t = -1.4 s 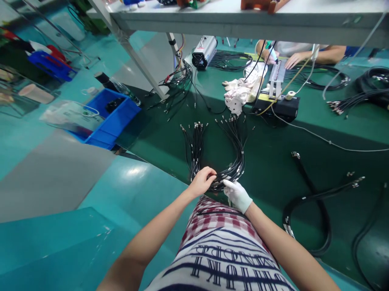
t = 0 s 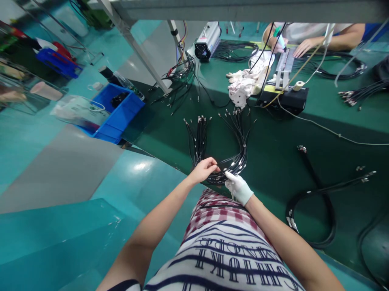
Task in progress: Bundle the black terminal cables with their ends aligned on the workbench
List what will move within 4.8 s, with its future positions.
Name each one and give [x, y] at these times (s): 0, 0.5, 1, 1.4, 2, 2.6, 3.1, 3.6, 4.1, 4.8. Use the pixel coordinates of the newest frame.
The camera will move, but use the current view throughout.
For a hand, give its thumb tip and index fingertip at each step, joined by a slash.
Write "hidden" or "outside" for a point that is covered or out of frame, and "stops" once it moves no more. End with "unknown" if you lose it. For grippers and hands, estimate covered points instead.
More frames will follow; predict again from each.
large bunch of black terminal cables: [220, 176] [222, 177] [221, 177] [222, 178] [222, 179] [223, 178] [222, 178] [220, 180] [222, 182] [224, 183]
small bundle of black terminal cables: hidden hidden hidden hidden hidden hidden hidden [215, 159] outside [217, 195]
left hand: [217, 165]/[216, 166] [222, 174]/[220, 174] [220, 169]/[219, 169] [219, 173]/[218, 174] [219, 171]/[216, 172] [223, 175]/[219, 175] [222, 175]/[219, 175] [221, 165]/[216, 167] outside/[165, 34] [223, 199]/[219, 205]
right hand: [226, 172]/[225, 167] [226, 173]/[224, 169] [225, 174]/[224, 170] [224, 174]/[222, 171] [225, 175]/[223, 170] [225, 175]/[223, 170] [225, 175]/[222, 170] [228, 171]/[226, 175] [232, 175]/[233, 180] [244, 133]/[237, 136]

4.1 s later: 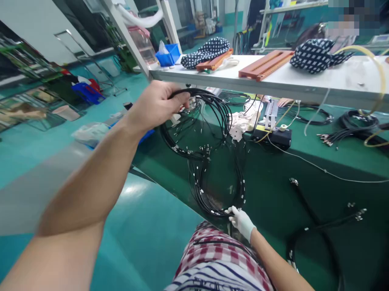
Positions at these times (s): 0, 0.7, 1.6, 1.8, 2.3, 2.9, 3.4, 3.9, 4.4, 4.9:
small bundle of black terminal cables: [185, 92] [213, 227] [233, 237] [231, 235] [230, 234] [239, 236] [239, 230] [238, 227] [238, 229] [241, 233]
left hand: [192, 97]/[190, 110] [219, 231]/[214, 239] [239, 168]/[242, 178] [248, 171]/[247, 165] [251, 172]/[255, 177] [274, 194]/[267, 201] [250, 177]/[252, 176] [246, 174]/[247, 169] [242, 172]/[246, 164] [245, 178]/[246, 172]
right hand: [229, 206]/[229, 211] [239, 165]/[233, 167] [264, 201]/[255, 198] [260, 204]/[250, 202] [252, 203]/[243, 197] [259, 185]/[241, 178] [249, 197]/[247, 201] [251, 193]/[246, 200] [252, 191]/[245, 193] [253, 191]/[246, 196]

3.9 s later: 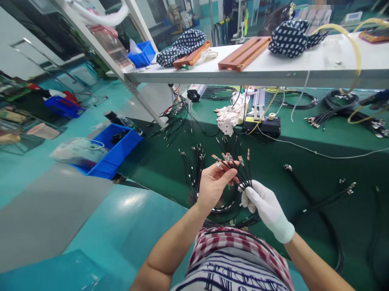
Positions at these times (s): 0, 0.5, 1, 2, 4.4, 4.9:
small bundle of black terminal cables: [236, 224] [236, 226] [240, 230] [238, 231] [270, 261] [260, 267]
left hand: [237, 169]/[237, 163] [232, 167]/[236, 159] [236, 173]/[237, 167] [230, 168]/[235, 177] [220, 175]/[223, 179] [210, 171]/[212, 172]

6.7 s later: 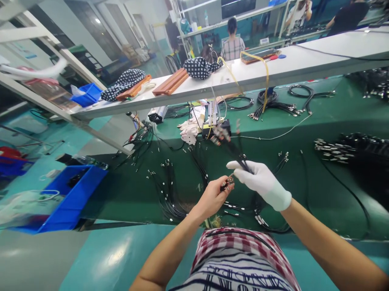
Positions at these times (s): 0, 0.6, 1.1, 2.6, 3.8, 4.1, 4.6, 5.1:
small bundle of black terminal cables: [250, 210] [239, 207] [228, 200] [231, 169] [236, 186] [232, 183] [221, 190] [225, 183]
left hand: [233, 185]/[231, 191] [205, 173]/[201, 189] [168, 131]/[171, 158] [210, 176]/[214, 174] [223, 186]/[227, 183] [217, 182]/[224, 174] [209, 186]/[212, 189] [217, 181]/[221, 179]
right hand: [231, 172]/[227, 169] [235, 161]/[232, 171] [231, 163]/[227, 161] [266, 153]/[256, 162] [281, 178]/[276, 189] [279, 170]/[275, 184] [287, 165]/[285, 178] [276, 161]/[273, 177]

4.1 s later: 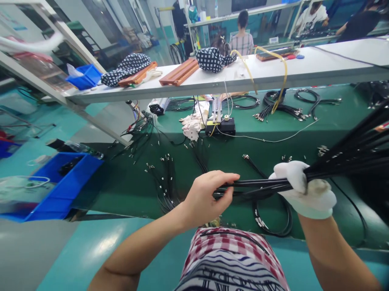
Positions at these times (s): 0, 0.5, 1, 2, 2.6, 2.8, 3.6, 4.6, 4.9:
large bunch of black terminal cables: [177, 209] [177, 209] [177, 209] [177, 209] [177, 209] [177, 209] [177, 209] [177, 209] [193, 206]
small bundle of black terminal cables: [249, 188] [235, 195] [239, 187] [243, 186] [291, 243] [307, 263] [273, 225] [271, 216] [271, 216]
left hand: [232, 186]/[240, 178] [222, 189]/[224, 192] [231, 185]/[235, 183] [232, 195]/[232, 182] [280, 241]/[282, 244] [298, 251]/[308, 253] [278, 188]/[277, 179] [249, 188]/[243, 175] [198, 223]/[195, 210]
right hand: [317, 183]/[302, 195] [328, 179]/[311, 190] [310, 172]/[298, 187] [350, 177]/[327, 192] [367, 193]/[355, 184] [302, 182]/[300, 184] [291, 211]/[289, 209] [280, 208]/[285, 201] [239, 211]/[238, 206]

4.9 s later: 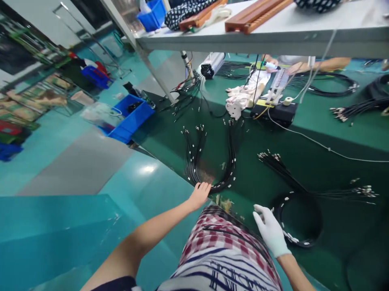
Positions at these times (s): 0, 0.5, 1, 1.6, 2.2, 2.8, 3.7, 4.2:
large bunch of black terminal cables: [213, 188] [188, 175] [182, 171] [184, 170] [190, 174] [192, 176] stops
left hand: [210, 199]/[211, 186] [184, 180]/[187, 177] [189, 174]/[189, 173] [189, 167]/[188, 168] [192, 171]/[193, 172] [192, 174]/[192, 173] stops
right hand: [256, 214]/[255, 208] [199, 178]/[202, 178] [189, 171]/[193, 170] [191, 172]/[193, 169] [195, 173]/[196, 170] [196, 175]/[198, 172] stops

